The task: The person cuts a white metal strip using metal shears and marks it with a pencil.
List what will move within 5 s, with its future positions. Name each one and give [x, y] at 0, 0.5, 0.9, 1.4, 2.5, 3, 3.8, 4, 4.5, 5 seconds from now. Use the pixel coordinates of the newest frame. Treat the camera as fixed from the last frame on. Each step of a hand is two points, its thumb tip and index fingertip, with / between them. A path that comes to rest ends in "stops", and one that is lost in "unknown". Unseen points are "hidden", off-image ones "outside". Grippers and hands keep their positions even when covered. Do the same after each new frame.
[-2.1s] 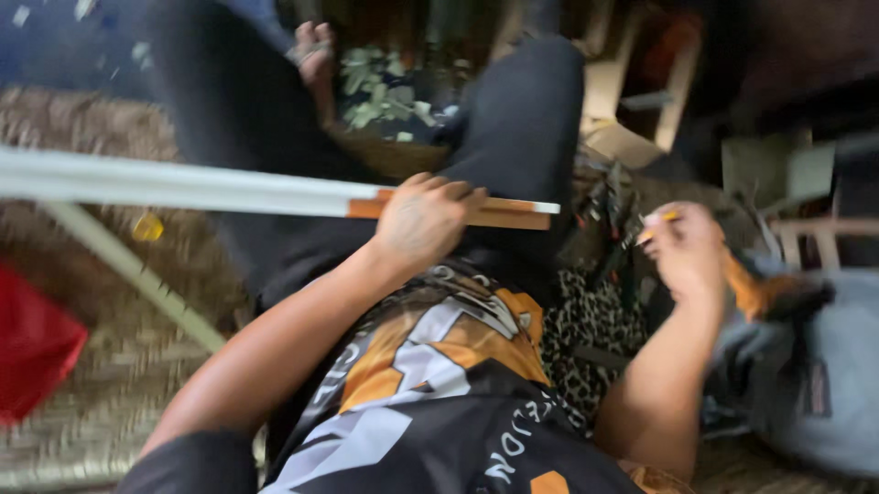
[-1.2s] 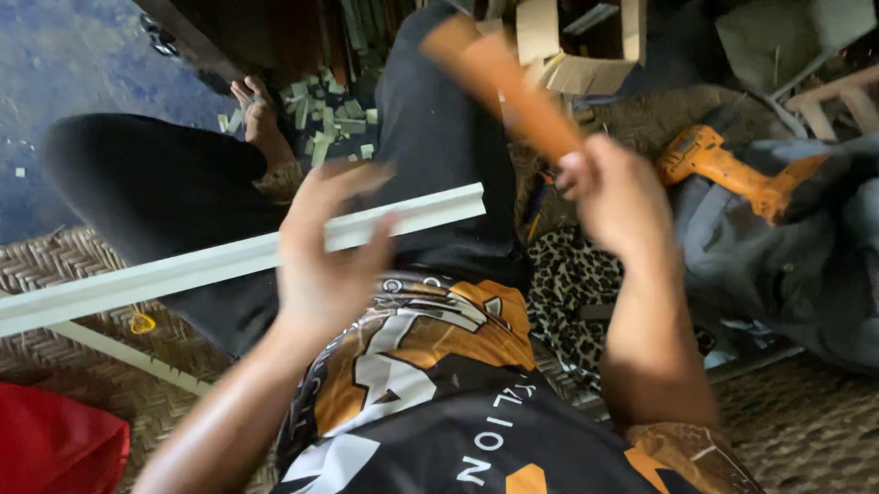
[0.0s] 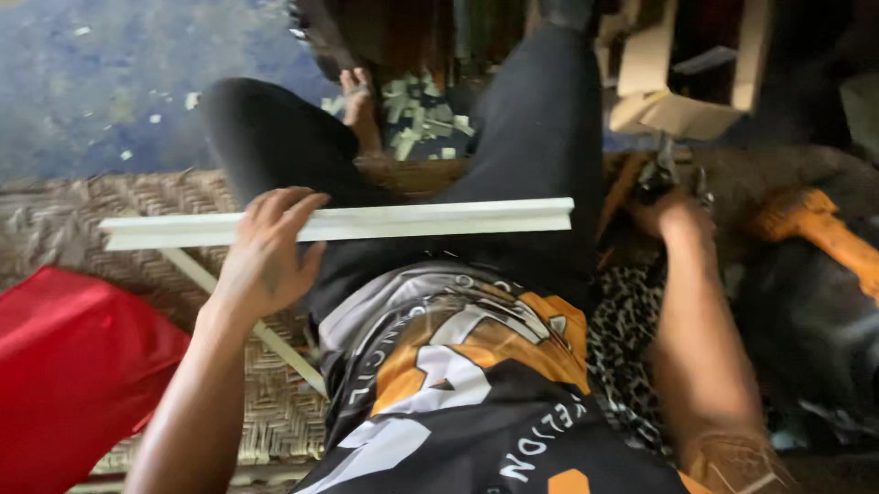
white metal strip: [338, 224] [333, 232] [416, 203] [373, 60] [409, 108] [405, 120] [378, 107] [373, 104] [375, 125] [340, 136]
blue and orange metal shears: [659, 178] [651, 183] [772, 226] [635, 202] [479, 228] [478, 235] [460, 233] [454, 236] [450, 238] [446, 234]
left hand: [315, 235]/[317, 190] [323, 238]/[317, 223] [338, 247]/[338, 232] [338, 127]/[345, 142] [349, 156]/[363, 144] [350, 163]/[356, 153] [318, 157]/[327, 142] [321, 153]/[316, 153] [339, 174]/[337, 164] [340, 149]/[317, 122]
right hand: [626, 203]/[681, 186] [618, 213]/[668, 195] [833, 225]/[796, 184] [592, 241]/[594, 204] [463, 295]/[436, 229] [465, 295]/[437, 241] [447, 294]/[424, 231] [439, 293]/[417, 248] [435, 287]/[413, 250] [434, 295]/[408, 238]

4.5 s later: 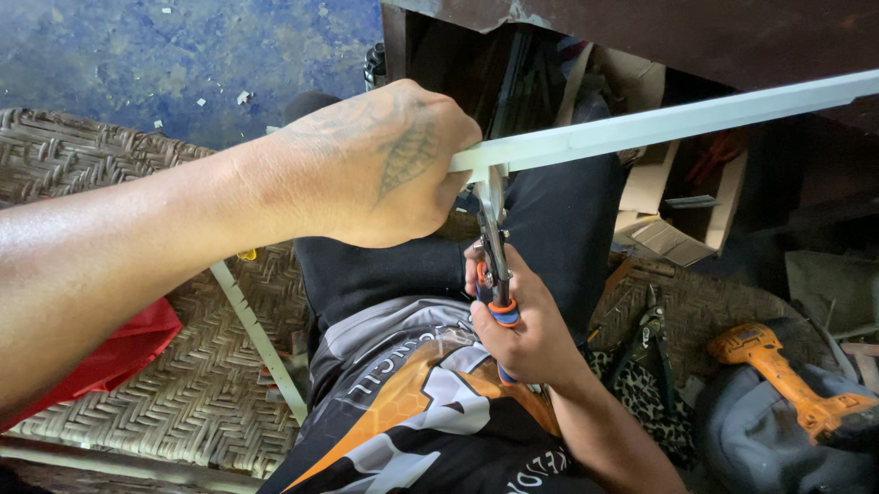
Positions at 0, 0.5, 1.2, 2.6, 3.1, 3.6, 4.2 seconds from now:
white metal strip: [494, 154] [469, 154] [489, 145] [520, 158] [606, 156] [598, 176] [583, 199]
blue and orange metal shears: [494, 268] [492, 264] [496, 254] [512, 283] stops
green-handled metal shears: [650, 343] [650, 343] [650, 343] [645, 344] [740, 317] [569, 266] [560, 273]
left hand: [454, 184]/[448, 175] [467, 164]/[454, 138] [454, 170]/[464, 111] [463, 189]/[486, 133] [537, 175]/[586, 126] [553, 192]/[594, 134] [539, 206]/[591, 147]
right hand: [478, 306]/[469, 268] [474, 313]/[467, 256] [473, 284]/[471, 247] [638, 337]/[668, 335] [698, 321]/[711, 314] [545, 300]/[570, 246] [536, 310]/[540, 262]

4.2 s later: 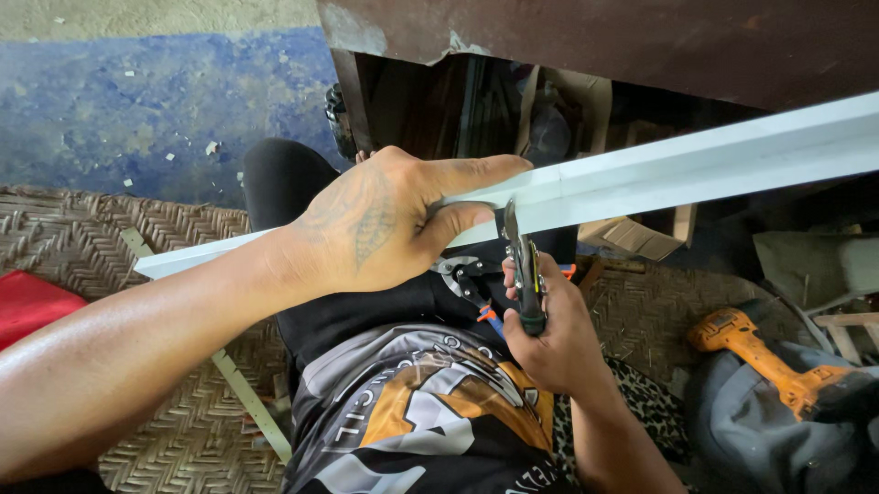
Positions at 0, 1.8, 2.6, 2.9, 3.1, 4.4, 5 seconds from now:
white metal strip: [529, 203] outside [111, 4] outside [409, 44] [492, 229] [485, 231]
blue and orange metal shears: [481, 295] [481, 295] [606, 254] [579, 277] [524, 294] [515, 309] [510, 310]
green-handled metal shears: [525, 274] hidden hidden hidden [644, 335] stops
left hand: [490, 213]/[530, 156] outside outside outside [401, 40]/outside [478, 278]/[561, 175] [479, 287]/[548, 177]
right hand: [510, 312]/[508, 266] [596, 268]/[624, 235] [606, 300]/[602, 259] [580, 300]/[555, 274] [506, 312]/[499, 297] [505, 314]/[494, 299] [497, 316]/[484, 291]

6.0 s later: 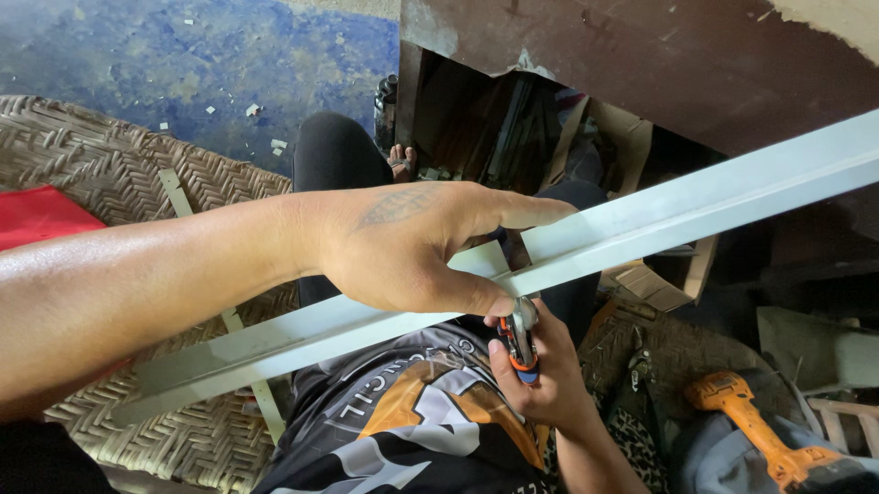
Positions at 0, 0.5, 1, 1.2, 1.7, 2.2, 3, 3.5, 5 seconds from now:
white metal strip: [526, 266] [525, 274] [523, 257] [508, 221] [455, 183] [451, 245] [446, 211] [455, 223] [443, 274]
blue and orange metal shears: [519, 340] [518, 346] [516, 333] [526, 331] [596, 321] [567, 264] [478, 310] [477, 302] [542, 312]
left hand: [507, 316]/[592, 225] [502, 329]/[589, 241] [510, 308]/[588, 211] [449, 261]/[508, 138] [423, 178]/[427, 154] [443, 280]/[448, 252] [450, 220]/[463, 172] [447, 231]/[463, 191] [451, 290]/[508, 256]
right hand: [498, 345]/[493, 322] [494, 339]/[496, 328] [496, 342]/[494, 310] [508, 358]/[506, 305] [518, 337]/[514, 293] [467, 247]/[456, 217] [465, 356]/[456, 310] [460, 342]/[456, 312] [525, 362]/[520, 276]

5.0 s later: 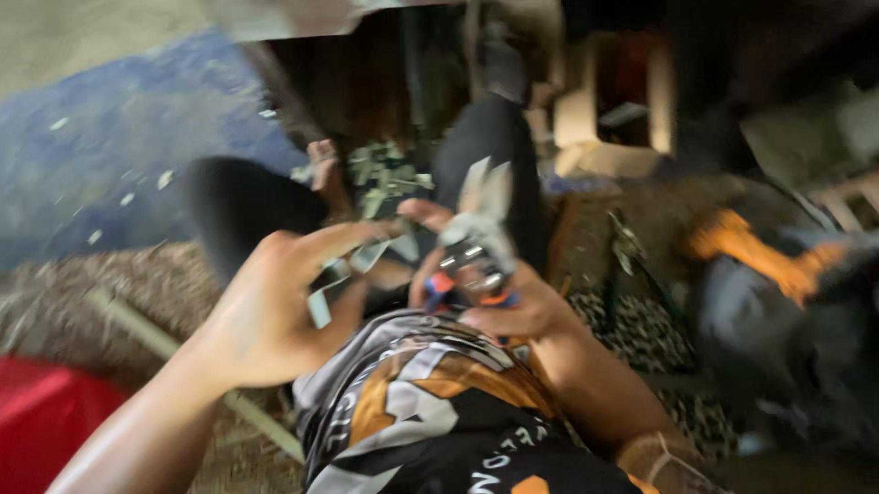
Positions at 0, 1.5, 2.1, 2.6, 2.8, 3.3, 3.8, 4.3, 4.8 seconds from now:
white metal strip: [330, 281] [338, 218] [319, 224] [294, 212] [258, 210] [255, 230] [271, 212] [335, 242] [317, 262]
blue and orange metal shears: [474, 261] [664, 226] [571, 229] [505, 229] [621, 231] [635, 221] [623, 263] stops
white metal strip offcut: [385, 251] [612, 243] [602, 246] stops
left hand: [349, 292]/[391, 231] [336, 199]/[350, 169] [301, 181]/[319, 170] [300, 200]/[301, 152] [292, 203]/[260, 149] [266, 205]/[243, 138] [287, 192]/[282, 144] [350, 256]/[343, 209] [319, 274]/[329, 234]
right hand: [471, 320]/[428, 239] [651, 216]/[652, 217] [593, 230]/[601, 205] [539, 249]/[543, 209] [607, 248]/[647, 225] [617, 231]/[666, 222] [624, 251]/[648, 249] [444, 171]/[464, 159] [431, 206]/[442, 186]

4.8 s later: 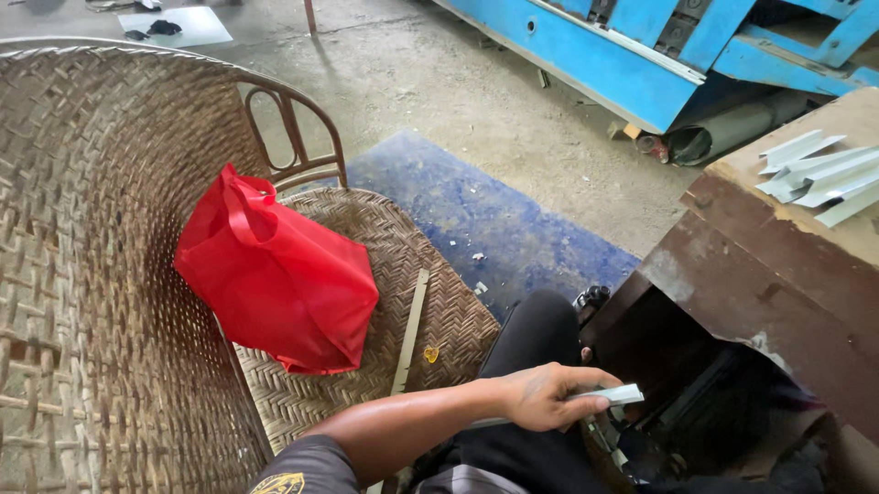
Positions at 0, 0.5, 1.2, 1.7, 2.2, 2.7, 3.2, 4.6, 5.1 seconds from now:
white metal strip: [604, 398] [602, 396] [693, 379] [713, 420] [712, 426] [712, 430] [709, 431] [593, 417] [590, 426]
green-handled metal shears: hidden hidden outside [670, 492] outside outside outside outside outside
left hand: [604, 407]/[627, 394] [611, 411]/[632, 390] [698, 399]/[736, 372] [695, 436]/[763, 409] [697, 446]/[765, 420] [699, 452]/[768, 428] [694, 450]/[762, 428] [662, 456]/[649, 442] [652, 461]/[636, 457]
right hand: [649, 451]/[665, 448] [625, 445]/[644, 435] outside/[667, 489] outside/[661, 475] outside/[649, 482] outside/[650, 477] outside/[653, 480] outside/[634, 489] outside/[634, 481]

